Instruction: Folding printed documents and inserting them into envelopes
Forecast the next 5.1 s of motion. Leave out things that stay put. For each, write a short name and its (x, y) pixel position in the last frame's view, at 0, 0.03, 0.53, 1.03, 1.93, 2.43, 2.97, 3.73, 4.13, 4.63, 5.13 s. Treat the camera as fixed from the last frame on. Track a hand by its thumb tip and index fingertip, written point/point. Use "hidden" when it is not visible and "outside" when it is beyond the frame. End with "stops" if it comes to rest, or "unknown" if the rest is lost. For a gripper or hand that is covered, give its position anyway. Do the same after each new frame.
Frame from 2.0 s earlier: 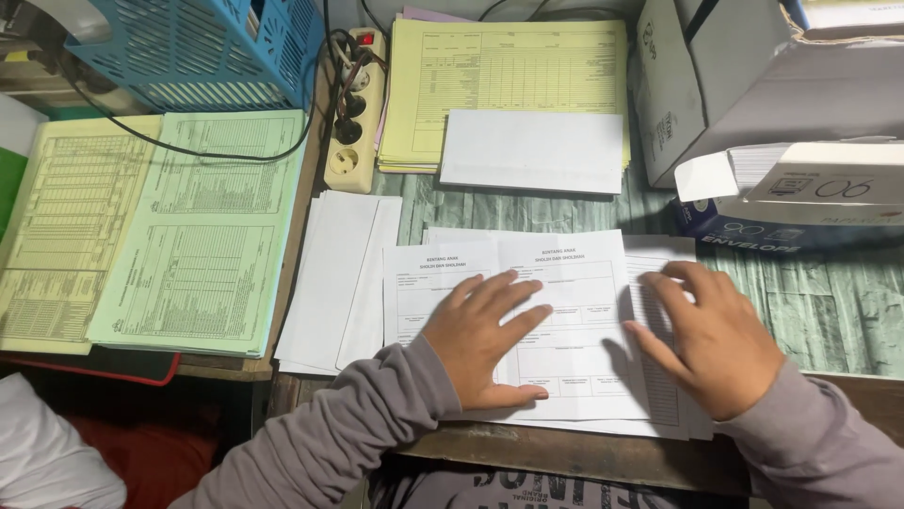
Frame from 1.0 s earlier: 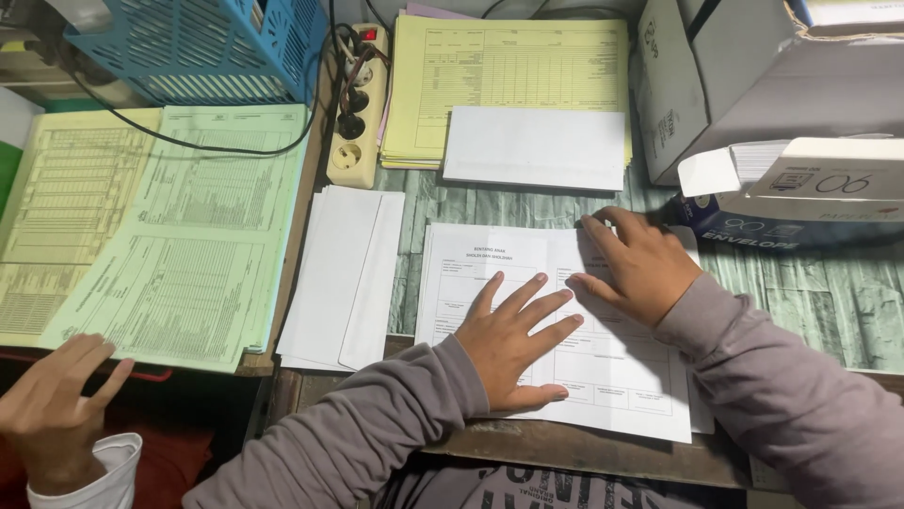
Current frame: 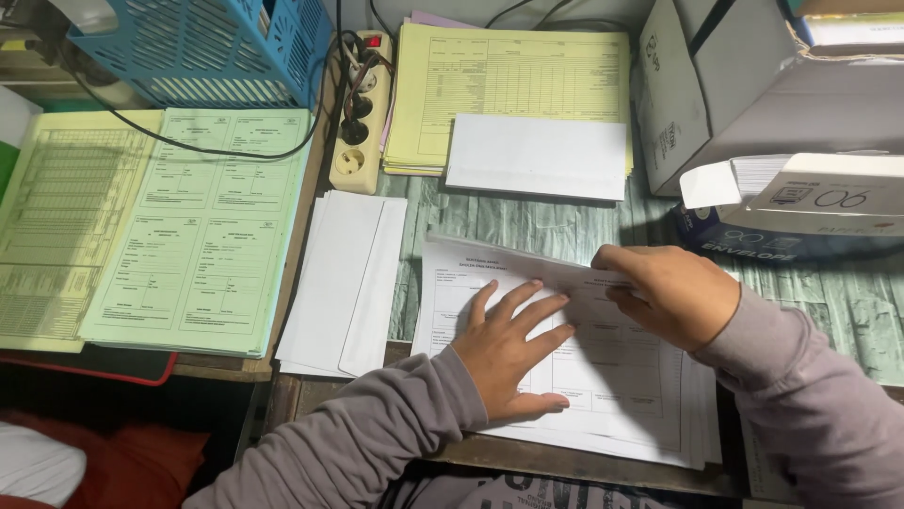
stack of white printed forms: (562, 346) (562, 347) (573, 312) (636, 319) (568, 346) (567, 337) (547, 327) (532, 326) (533, 323) (532, 326) (543, 321)
left hand: (568, 405)/(568, 330) (565, 389)/(564, 325) (456, 311)/(463, 291) (437, 302)/(442, 296) (478, 306)/(438, 245) (481, 301)/(498, 215) (414, 321)/(433, 227) (430, 309)/(399, 218) (416, 313)/(399, 217) (454, 312)/(390, 215) (444, 293)/(451, 276)
right hand: (611, 295)/(607, 277) (616, 295)/(609, 276) (724, 314)/(713, 301) (832, 318)/(835, 267) (678, 319)/(671, 272) (645, 320)/(645, 255) (627, 339)/(648, 266) (597, 304)/(591, 324) (477, 314)/(442, 311) (632, 327)/(597, 322) (654, 336)/(635, 321)

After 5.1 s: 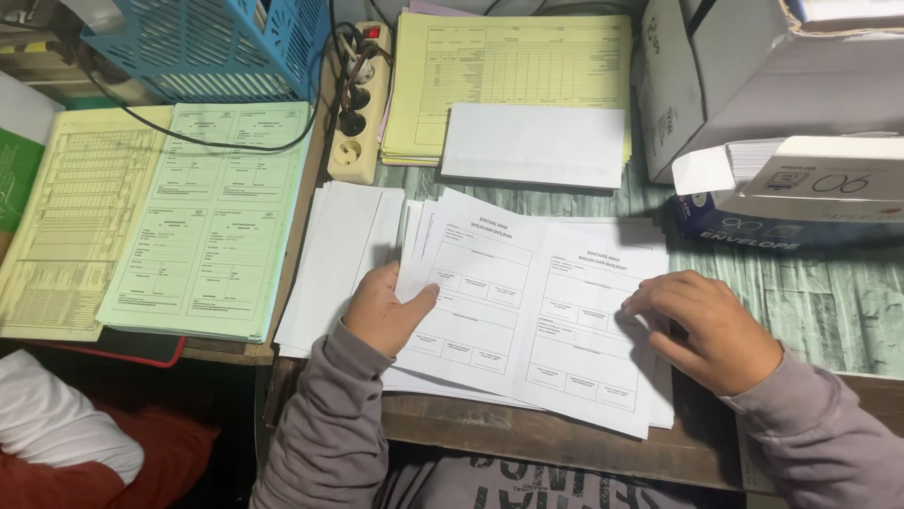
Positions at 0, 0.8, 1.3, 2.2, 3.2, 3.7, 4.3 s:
stack of white printed forms: (534, 311) (588, 295) (597, 249) (596, 244) (558, 317) stops
left hand: (435, 283)/(443, 266) (412, 306)/(410, 293) (441, 281)/(408, 247) (450, 280)/(436, 263) (456, 298)/(444, 273) (475, 305)/(423, 237) (524, 374)/(543, 317)
right hand: (648, 327)/(629, 312) (707, 318)/(735, 293) (703, 291)/(761, 251) (691, 284)/(717, 247) (669, 329)/(685, 270) (669, 312)/(707, 257) (580, 341)/(557, 285)

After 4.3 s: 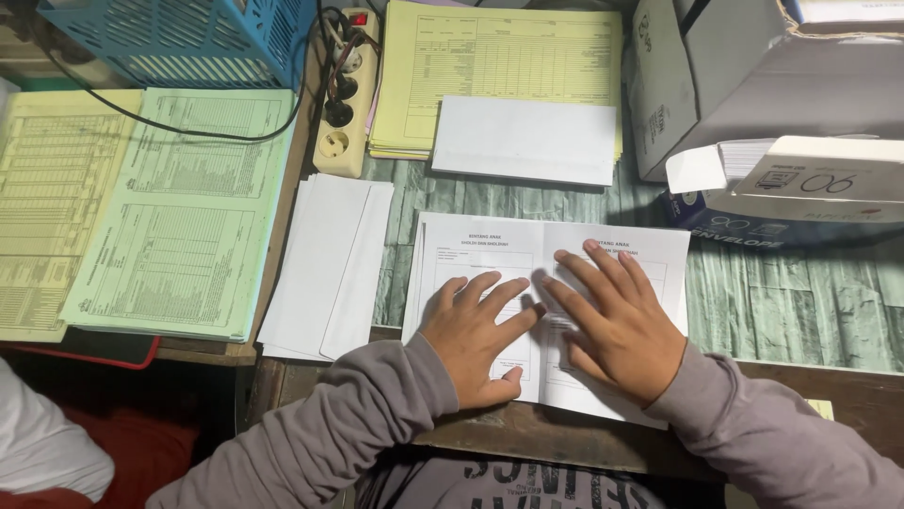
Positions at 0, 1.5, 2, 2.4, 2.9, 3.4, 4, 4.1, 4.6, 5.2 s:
white envelope: (524, 139) (524, 139) (524, 139) (524, 139) (524, 139) (515, 153) (485, 219) (489, 222) (495, 200) (518, 179)
left hand: (516, 372)/(535, 315) (531, 389)/(534, 274) (534, 366)/(538, 271) (531, 371)/(535, 264) (537, 349)/(535, 265) (506, 262)/(494, 225) (477, 248)/(477, 240) (481, 248)/(477, 247) (472, 239)/(450, 243) (453, 224)/(447, 244)
right hand: (572, 338)/(550, 282) (643, 295)/(663, 241) (609, 320)/(612, 247) (594, 337)/(593, 255) (572, 200)/(560, 150) (578, 210)/(568, 198) (548, 229)/(551, 170) (557, 228)/(545, 180) (554, 227)/(530, 196) (569, 211)/(564, 189)

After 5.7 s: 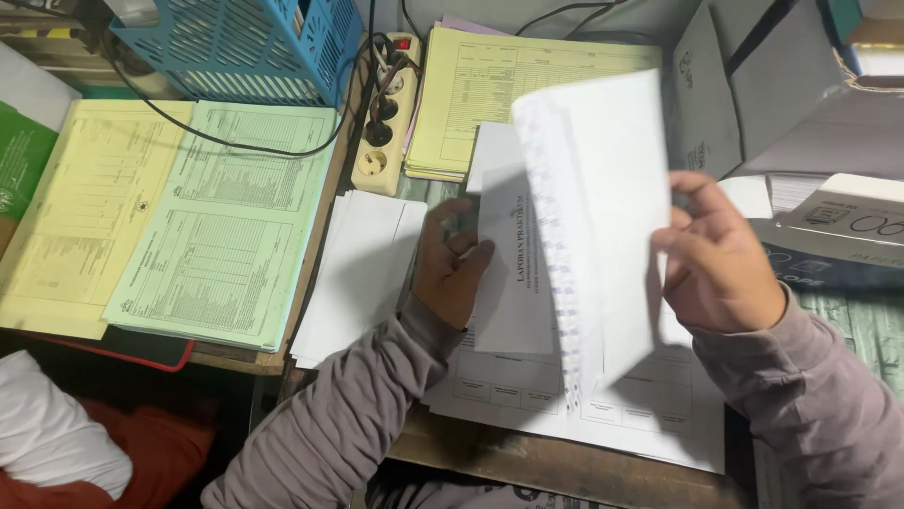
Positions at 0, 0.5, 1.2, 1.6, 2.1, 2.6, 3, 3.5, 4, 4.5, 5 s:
white envelope: (596, 233) (553, 279) (550, 278) (458, 261) (495, 225) (369, 286) (323, 241) (396, 287) (395, 293) (395, 290) (382, 281)
creased document with colorful emblem: (514, 254) (530, 268) (554, 288) (596, 255) (599, 284) (588, 286) (588, 285) (588, 284) (587, 282) (572, 302) (570, 302)
loose pile of white envelopes: (359, 277) (359, 277) (359, 277) (359, 277) (359, 277) (359, 277) (359, 277) (359, 277) (364, 293) (375, 288) (368, 284)
left hand: (485, 248)/(469, 227) (503, 271)/(520, 277) (516, 293)/(536, 257) (470, 244)/(485, 247) (456, 231)/(461, 201) (319, 294)/(353, 267) (326, 290)/(321, 268) (408, 327)/(383, 293) (407, 329)/(358, 247) (426, 300)/(338, 218) (426, 282)/(333, 214)
right hand: (659, 241)/(667, 190) (602, 261)/(622, 267) (592, 276)/(547, 264) (615, 237)/(602, 212) (596, 254)/(591, 205) (594, 255)/(582, 214) (593, 254)/(581, 218) (593, 257)/(577, 226) (596, 252)/(585, 216) (567, 293)/(556, 235) (568, 288)/(553, 235)

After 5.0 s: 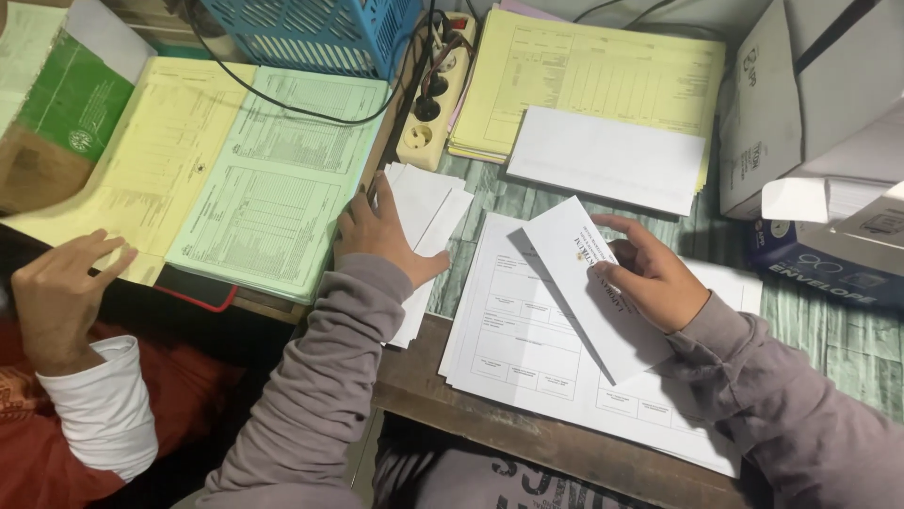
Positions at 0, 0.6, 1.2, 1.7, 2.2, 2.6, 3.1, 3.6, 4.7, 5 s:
creased document with colorful emblem: (597, 288) (600, 288) (600, 288) (610, 265) (623, 244) (617, 244) (592, 231) (594, 241) (607, 222) (591, 259)
left hand: (458, 255)/(377, 181) (450, 248)/(376, 177) (428, 299)/(374, 199) (466, 302)/(436, 189) (590, 262)/(576, 226) (587, 250)/(570, 232) (565, 240)/(554, 234) (580, 237)/(564, 237) (489, 211)/(491, 219) (522, 228)/(517, 232)
right hand: (597, 274)/(588, 221) (602, 270)/(592, 217) (604, 265)/(595, 212) (619, 250)/(614, 218) (632, 230)/(642, 230) (655, 230)/(639, 231) (654, 239)/(592, 214) (630, 258)/(615, 257) (732, 252)/(671, 205) (718, 309)/(706, 234)

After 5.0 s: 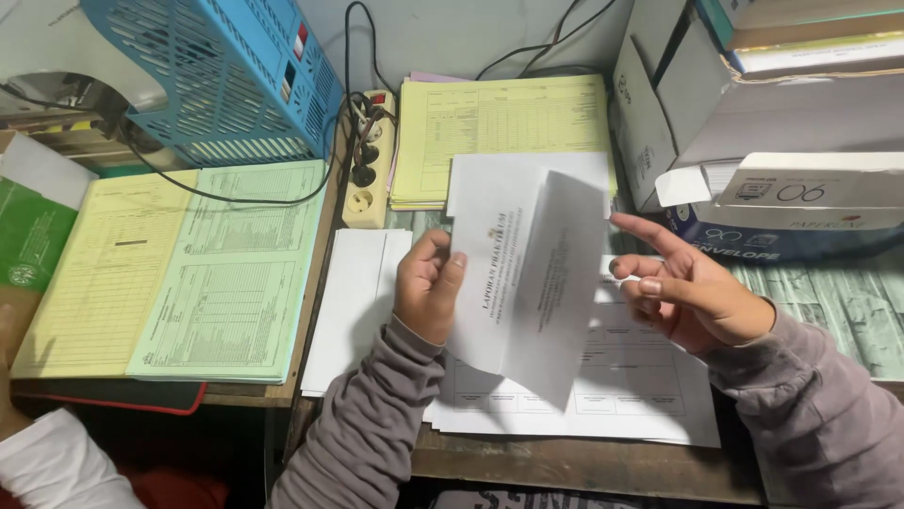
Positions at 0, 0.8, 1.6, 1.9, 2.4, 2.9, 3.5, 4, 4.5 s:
creased document with colorful emblem: (528, 271) (581, 280) (564, 347) (560, 346) (561, 346) (561, 347) (562, 349) (557, 346) (555, 345)
left hand: (461, 258)/(459, 262) (541, 292)/(542, 287) (482, 355)/(444, 249) (495, 347)/(448, 243) (570, 432)/(589, 340) (567, 428)/(571, 322) (532, 473)/(518, 338) (517, 465)/(507, 377) (494, 440)/(495, 378)
right hand: (642, 289)/(618, 227) (610, 279)/(597, 277) (653, 359)/(664, 256) (650, 357)/(638, 280) (637, 348)/(646, 259) (566, 381)/(570, 297) (601, 354)/(605, 290) (559, 304)/(544, 255) (544, 296)/(522, 260)

